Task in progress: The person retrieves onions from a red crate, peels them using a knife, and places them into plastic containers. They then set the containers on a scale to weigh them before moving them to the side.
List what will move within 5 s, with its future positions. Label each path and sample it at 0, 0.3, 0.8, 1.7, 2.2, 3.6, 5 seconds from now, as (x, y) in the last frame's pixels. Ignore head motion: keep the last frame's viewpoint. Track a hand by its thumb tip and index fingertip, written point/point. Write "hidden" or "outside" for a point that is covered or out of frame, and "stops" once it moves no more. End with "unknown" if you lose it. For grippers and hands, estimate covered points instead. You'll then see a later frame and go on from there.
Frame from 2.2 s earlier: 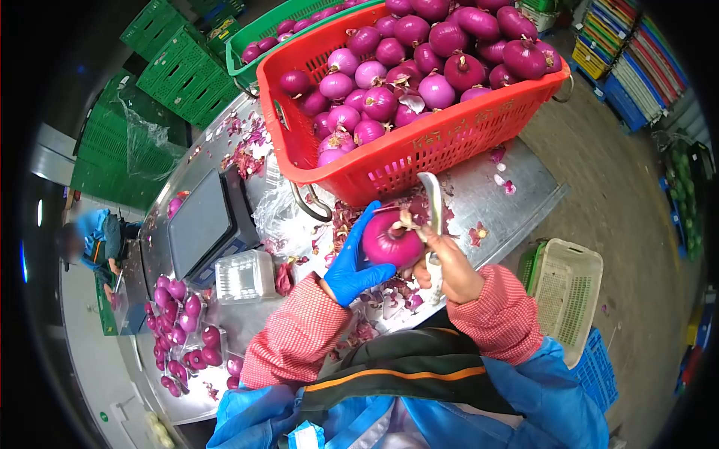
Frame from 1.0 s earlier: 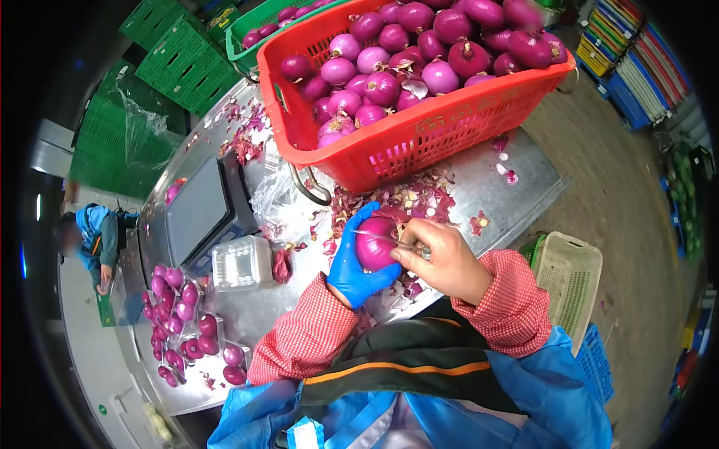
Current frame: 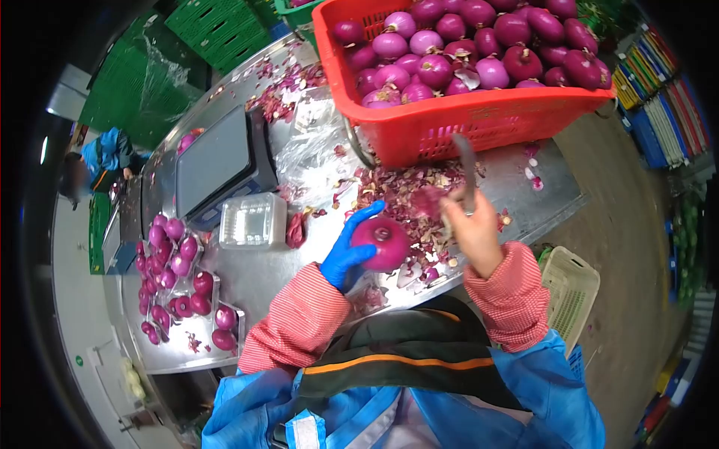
curved knife: (467, 180) (438, 213) (440, 215) (488, 154) (464, 186) (396, 229) (320, 238)
red onion: (380, 244) (325, 281) (322, 277) (322, 277) (322, 277) (322, 277) (197, 186)
red onion: (435, 70) (435, 70) (435, 70) (460, 126) (419, 189) (390, 253) (190, 164)
clear plastic container: (366, 295) (366, 295) (366, 295) (366, 295) (366, 295) (366, 295) (176, 185)
left hand: (374, 250)/(377, 207) (325, 292)/(327, 257) (381, 78)/(387, 44) (459, 147)/(461, 100) (430, 227)/(409, 146) (326, 251)/(323, 230) (184, 196)/(187, 193)
right hand: (443, 201)/(448, 203) (432, 237)/(431, 229) (444, 222)/(447, 207) (504, 161)/(507, 135) (459, 215)/(467, 170) (392, 269)/(394, 234) (317, 264)/(316, 260)

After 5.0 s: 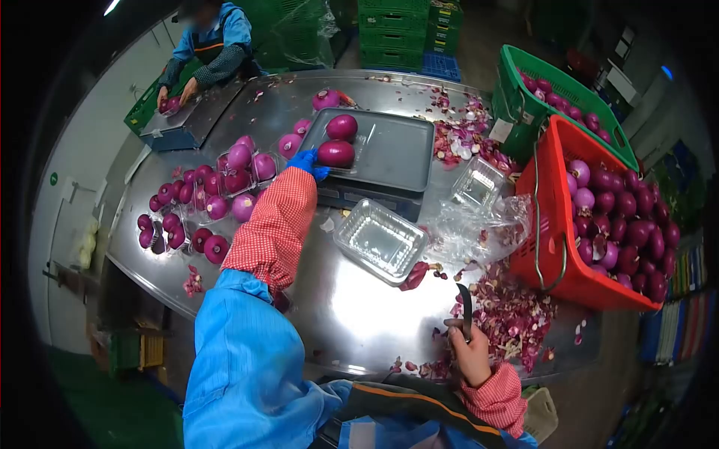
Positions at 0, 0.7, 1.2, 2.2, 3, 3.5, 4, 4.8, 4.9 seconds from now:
curved knife: (466, 311) hidden hidden hidden hidden (546, 349) (597, 323) (594, 335) (580, 332)
red onion: (335, 155) (336, 152) (340, 140) (266, 124) hidden hidden hidden hidden hidden
red onion: (342, 128) (339, 127) (346, 119) (277, 132) hidden hidden hidden hidden hidden
red onion: hidden hidden hidden hidden (607, 233) (615, 205) (604, 316) (576, 335) (566, 332)
clear plastic container: (338, 143) (339, 142) (341, 131) (271, 128) hidden hidden hidden hidden hidden
clear plastic container: (381, 239) (371, 236) (360, 231) (432, 293) (478, 328) stops
left hand: (311, 151)/(313, 150) (318, 159)/(321, 153) (328, 153)/(332, 143) (273, 114)/(268, 109) (592, 232)/(611, 234) (610, 222)/(607, 207) (606, 294)/(596, 296) (558, 358)/(563, 318) (557, 354)/(559, 313)
right hand: (451, 330)/(447, 324) (383, 277)/(387, 271) (384, 272)/(387, 268) (432, 344)/(437, 333) (505, 357)/(513, 348) (546, 354)/(549, 352) (601, 331)/(613, 318) (581, 346)/(579, 326) (568, 345)/(568, 328)

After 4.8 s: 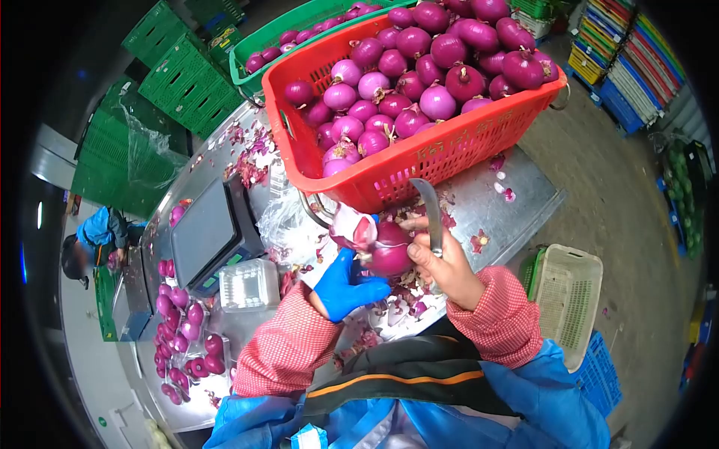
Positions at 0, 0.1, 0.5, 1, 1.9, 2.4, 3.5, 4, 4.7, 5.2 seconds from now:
curved knife: (433, 219) (413, 230) (407, 251) (405, 252) (401, 242) (398, 259) (415, 248) (422, 241) (398, 254) (445, 234)
red onion: (385, 248) (374, 254) (383, 270) (390, 274) (379, 273) (317, 293) hidden (306, 318) stops
red onion: (366, 53) (366, 53) (366, 53) (366, 53) (366, 53) (366, 53) (370, 54) (357, 79) (387, 249) (376, 273)
left hand: (386, 288)/(376, 235) (391, 280)/(371, 233) (395, 294)/(378, 246) (404, 294)/(388, 251) (399, 297)/(376, 241) (319, 305)/(323, 270) (382, 48)/(375, 38) (362, 83)/(352, 65) (387, 271)/(389, 214) (377, 291)/(380, 239)
right hand: (403, 255)/(404, 226) (391, 263)/(395, 238) (414, 254)/(424, 248) (420, 247)/(428, 242) (398, 263)/(400, 236) (398, 268)/(403, 262) (425, 255)/(427, 249) (432, 249)/(433, 242) (440, 252)/(430, 231) (458, 239)/(454, 215)

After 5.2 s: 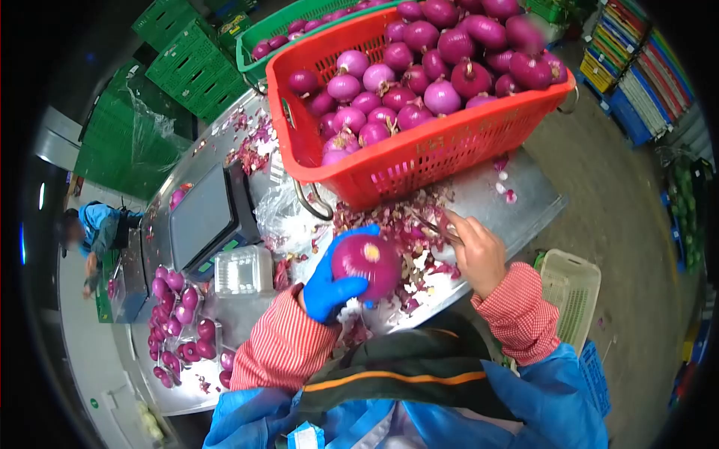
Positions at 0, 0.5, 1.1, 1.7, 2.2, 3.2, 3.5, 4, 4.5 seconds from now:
curved knife: (440, 231) (428, 225) (376, 270) (385, 282) (359, 275) (340, 301) (260, 291) hidden hidden
red onion: (296, 308) (296, 308) (296, 308) (296, 308) (301, 317) (307, 331) (231, 312) (163, 253) (170, 245)
red onion: (366, 267) (385, 253) (374, 273) (362, 268) (347, 309) (317, 317) (207, 293) (143, 250) (150, 240)
clear plastic container: (300, 307) (300, 307) (300, 307) (300, 307) (311, 329) (303, 334) (214, 306) (156, 252) (163, 244)
left hand: (364, 285)/(372, 232) (399, 293)/(372, 214) (387, 297)/(372, 240) (386, 293)/(359, 235) (305, 308)/(298, 291) (292, 313)/(298, 308) (211, 311)/(216, 303) (153, 264)/(154, 261) (167, 256)/(163, 258)
right hand: (454, 237)/(451, 213) (419, 245)/(403, 261) (414, 260)/(404, 239) (384, 302)/(389, 292) (353, 309)/(353, 284) (342, 326)/(343, 323) (262, 312)/(262, 302) (250, 301)/(244, 293) (237, 296)/(234, 290)

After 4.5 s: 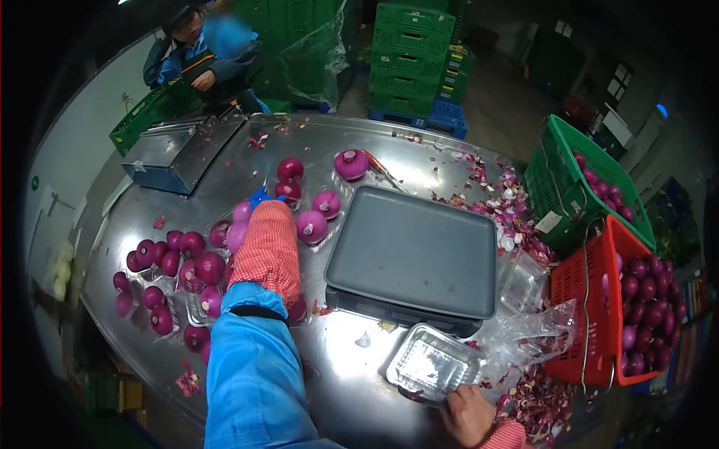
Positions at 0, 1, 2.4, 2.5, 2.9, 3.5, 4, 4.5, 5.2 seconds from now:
curved knife: hidden outside (625, 411) (620, 417) (610, 410) (599, 418) (582, 434) outside (566, 433)
red onion: (290, 169) (603, 333) hidden hidden hidden hidden hidden hidden hidden
red onion: (600, 254) (600, 254) (635, 400) (625, 413) (611, 434) (593, 434) (579, 437) (548, 439) (507, 421)
clear plastic container: (435, 364) (488, 418) hidden hidden hidden hidden hidden (494, 425) (494, 425)
left hand: (278, 203)/(267, 196) (626, 302)/(636, 281) (632, 420)/(643, 379) (619, 433)/(635, 391) outside/(621, 413) outside/(603, 409) outside/(586, 421) outside/(550, 425) (641, 326)/(655, 304)
right hand: (449, 408)/(452, 400) outside/(518, 448) (623, 418)/(630, 409) (620, 420)/(630, 411) (605, 421)/(612, 413) (598, 428)/(583, 426) (582, 439)/(593, 428) outside (562, 433)/(563, 429)

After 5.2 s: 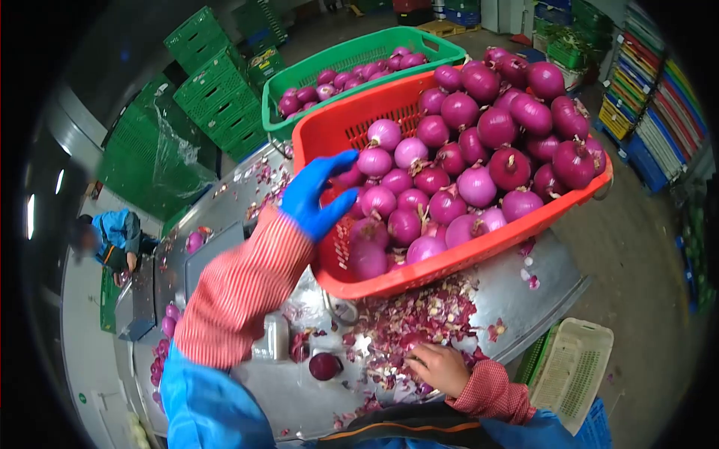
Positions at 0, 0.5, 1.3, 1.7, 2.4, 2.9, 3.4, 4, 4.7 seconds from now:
curved knife: (418, 362) (429, 335) (429, 343) (432, 340) (440, 332) (475, 340) (397, 381) (421, 363) (368, 366)
red onion: (325, 366) (325, 366) (325, 366) (325, 366) (325, 366) (325, 366) (325, 366) (325, 366) (332, 384)
light purple onion: (383, 135) (383, 135) (387, 132) (414, 119) (406, 371) (423, 352) (396, 384) (404, 387) (346, 377)
clear plastic container: (335, 369) (335, 369) (335, 369) (335, 369) (335, 369) (335, 369) (335, 369) (335, 369) (348, 379)
left hand: (351, 198)/(350, 153) (387, 174)/(371, 157) (402, 140)/(369, 123) (424, 118)/(410, 104) (388, 396)/(417, 335) (405, 408)/(396, 330) (398, 416)/(399, 357) (378, 396)/(379, 371) (315, 374)/(316, 366)
right hand: (408, 364)/(415, 356) (441, 346)/(446, 340) (439, 352)/(443, 348) (476, 326)/(473, 322) (465, 341)/(466, 324) (458, 360)/(439, 347) (435, 374)/(434, 369) (404, 399)/(406, 368) (368, 385)/(377, 367)

